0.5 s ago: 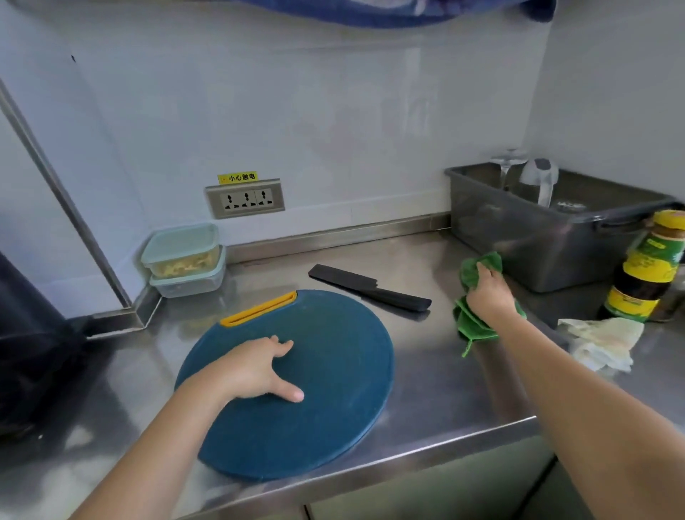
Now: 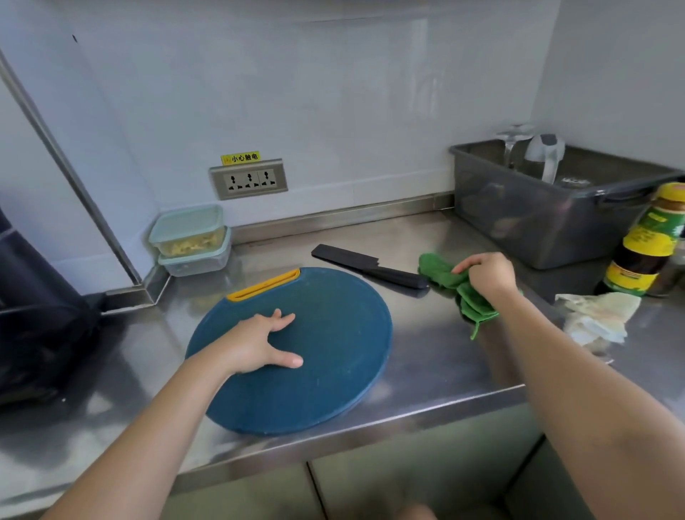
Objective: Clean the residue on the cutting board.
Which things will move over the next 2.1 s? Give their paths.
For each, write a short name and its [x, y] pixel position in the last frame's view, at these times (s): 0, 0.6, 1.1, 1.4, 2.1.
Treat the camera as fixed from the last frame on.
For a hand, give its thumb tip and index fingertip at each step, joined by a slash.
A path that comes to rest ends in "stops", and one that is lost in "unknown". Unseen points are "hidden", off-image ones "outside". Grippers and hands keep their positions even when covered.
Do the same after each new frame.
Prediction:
green cleaning cloth: [462, 289] [463, 391] [583, 492] outside outside
left hand: [302, 360]/[295, 309] [355, 381]/[351, 343] [469, 434]/[463, 379] [477, 417]/[459, 412] [473, 420]/[466, 394]
right hand: [483, 274]/[455, 274] [490, 372]/[448, 376] [622, 444]/[591, 462] outside outside

